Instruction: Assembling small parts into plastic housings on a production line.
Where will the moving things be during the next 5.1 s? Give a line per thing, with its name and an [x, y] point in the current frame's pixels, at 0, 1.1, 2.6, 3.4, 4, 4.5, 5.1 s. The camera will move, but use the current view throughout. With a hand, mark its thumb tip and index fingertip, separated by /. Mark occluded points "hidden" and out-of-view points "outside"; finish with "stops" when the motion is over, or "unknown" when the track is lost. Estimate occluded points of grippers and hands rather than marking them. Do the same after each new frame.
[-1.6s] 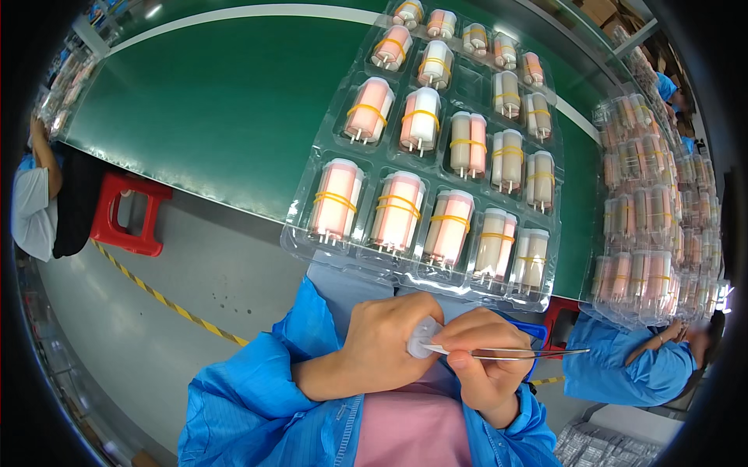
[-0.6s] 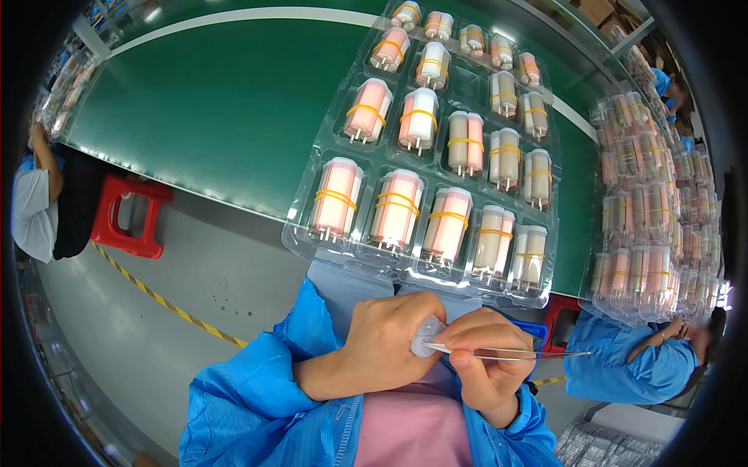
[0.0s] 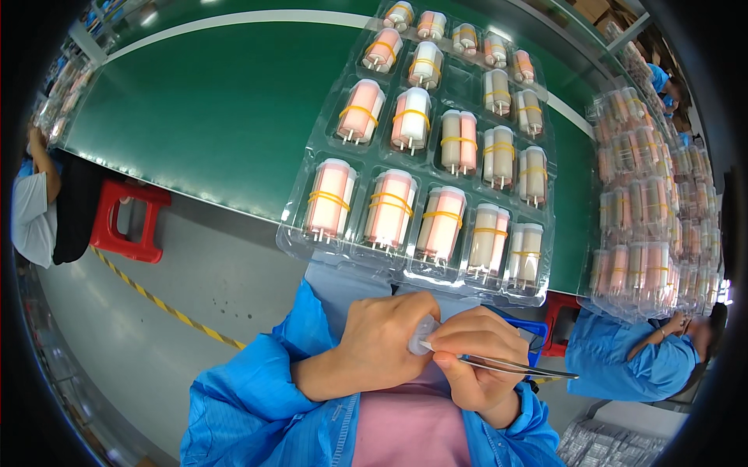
bundle of three plastic cartridges with translucent caps: [422, 336] [424, 343] [424, 347] [425, 346] [427, 350] [427, 356] [430, 348]
metal tweezers with white tips: [500, 365] [513, 353] [509, 352] [519, 339] [514, 355] [515, 353] [525, 349]
left hand: [436, 337]/[431, 321] [445, 350]/[438, 334] [444, 347]/[437, 331] [442, 349]/[437, 336] [448, 361]/[444, 340] [444, 356]/[439, 340] [444, 347]/[440, 331]
right hand: [429, 356]/[438, 343] [450, 354]/[458, 335] [439, 346]/[446, 337] [469, 341]/[475, 324] [447, 351]/[460, 336] [444, 353]/[454, 344] [459, 345]/[468, 334]

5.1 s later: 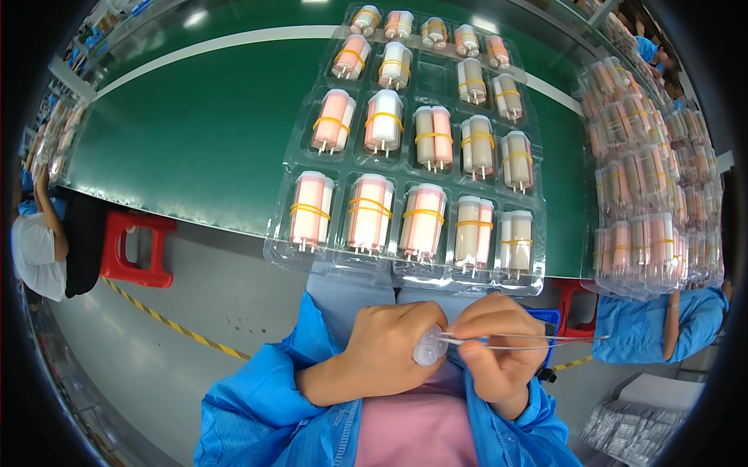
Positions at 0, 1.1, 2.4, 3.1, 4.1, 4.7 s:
metal tweezers with white tips: [521, 341] [516, 335] [516, 347] [508, 356] [509, 354] [497, 368]
left hand: [443, 344]/[437, 329] [453, 361]/[445, 342] [456, 361]/[450, 333] [456, 358]/[439, 333] [448, 353]/[439, 332] [436, 338]/[434, 323]
right hand: [452, 341]/[460, 329] [453, 340]/[459, 325] [453, 356]/[457, 334] [437, 364]/[444, 347] [436, 358]/[445, 349] [429, 357]/[434, 347]

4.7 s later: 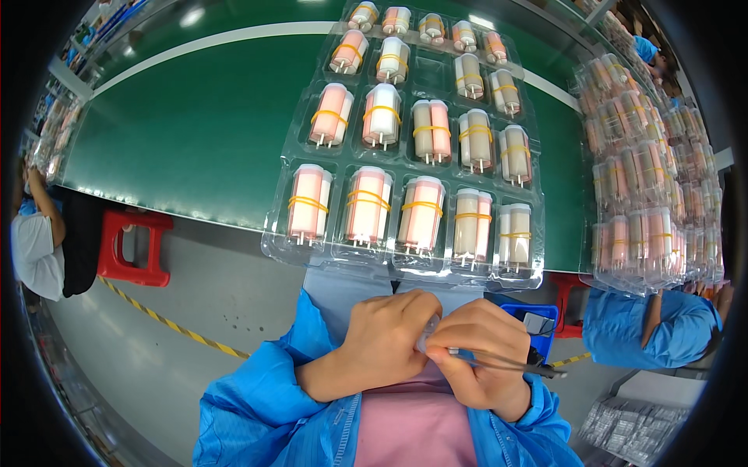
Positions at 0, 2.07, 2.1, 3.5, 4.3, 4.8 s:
metal tweezers with white tips: [498, 362] [516, 334] [516, 334] [520, 335] [521, 336] [515, 349]
left hand: [436, 333]/[434, 318] [446, 343]/[442, 329] [446, 343]/[442, 329] [445, 346]/[442, 329] [446, 346]/[442, 329] [440, 343]/[438, 329]
right hand: [430, 352]/[435, 341] [451, 336]/[456, 326] [451, 337]/[456, 327] [450, 343]/[456, 330] [449, 341]/[457, 331] [442, 344]/[448, 334]

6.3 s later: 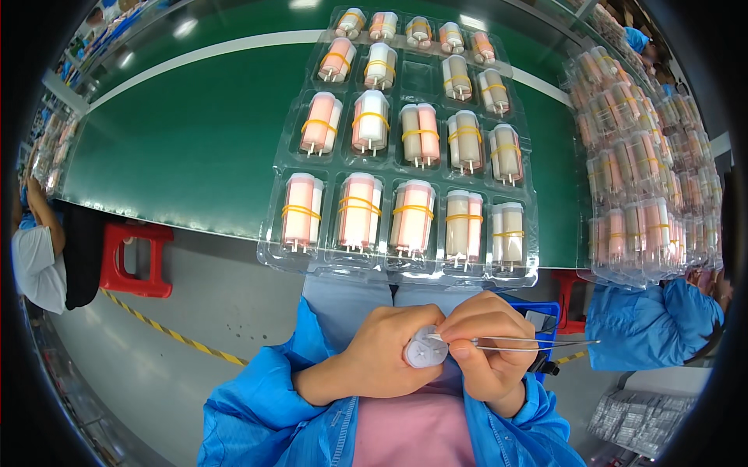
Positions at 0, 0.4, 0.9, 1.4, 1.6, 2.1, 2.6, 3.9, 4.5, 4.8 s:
bundle of three plastic cartridges with translucent caps: [425, 347] [426, 347] [431, 348] [432, 343] [431, 342] [430, 340] [429, 341] [425, 339] [423, 334] [422, 329]
metal tweezers with white tips: [514, 343] [511, 348] [512, 348] [536, 317] [532, 318] [529, 321] [518, 333] [511, 346] [506, 349] [496, 359]
left hand: [441, 359]/[442, 336] [441, 349]/[437, 328] [442, 338]/[438, 326] [446, 353]/[446, 333] [445, 355]/[445, 334] [445, 352]/[444, 331] [457, 354]/[448, 318] [444, 348]/[442, 326] [438, 340]/[434, 318] [431, 331]/[431, 314]
right hand: [440, 345]/[449, 334] [437, 343]/[444, 335] [437, 341]/[446, 332] [487, 324]/[485, 316] [482, 326]/[481, 316] [478, 330]/[477, 318] [465, 345]/[463, 325] [439, 355]/[443, 346] [430, 352]/[439, 343] [428, 348]/[434, 337]

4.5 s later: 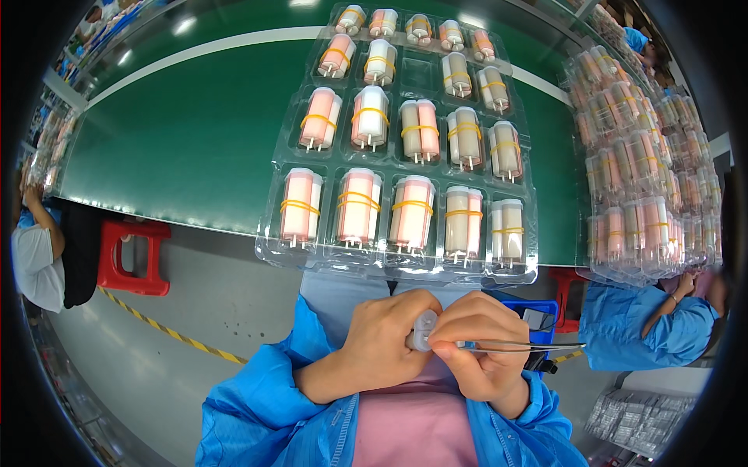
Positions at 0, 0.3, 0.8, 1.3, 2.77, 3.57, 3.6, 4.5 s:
metal tweezers with white tips: [506, 346] [496, 356] [519, 338] [510, 347] [519, 345] [509, 362] stops
right hand: [430, 349]/[438, 340] [427, 345]/[433, 333] [450, 346]/[455, 332] [434, 349]/[442, 339] [445, 354]/[451, 336] [435, 358]/[439, 346] [435, 357]/[440, 345] [440, 358]/[446, 348]

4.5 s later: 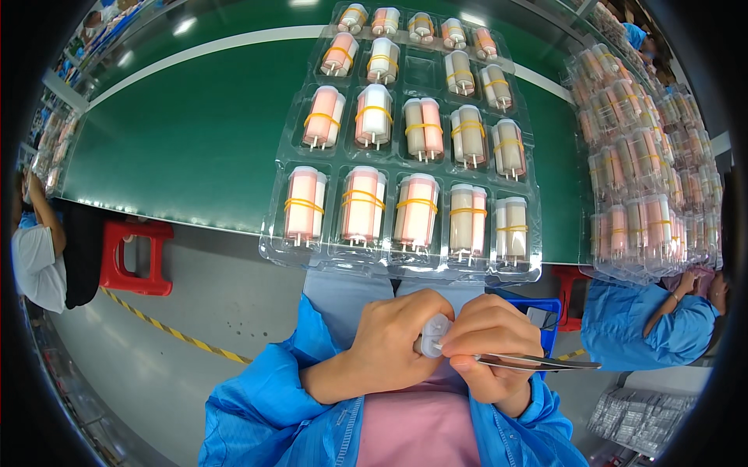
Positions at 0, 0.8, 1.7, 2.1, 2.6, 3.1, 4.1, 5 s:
bundle of three plastic cartridges with translucent caps: [432, 336] [431, 333] [431, 336] [431, 338] [431, 336] [427, 334] [424, 335] [416, 333]
metal tweezers with white tips: [518, 362] [517, 356] [516, 337] [517, 336] [515, 335] [512, 340] [529, 322] [527, 321]
right hand: [445, 356]/[451, 347] [442, 355]/[448, 342] [447, 341]/[453, 327] [448, 337]/[452, 326] [448, 336]/[453, 325] [440, 334]/[447, 326] [469, 324]/[472, 310] [468, 328]/[471, 309]

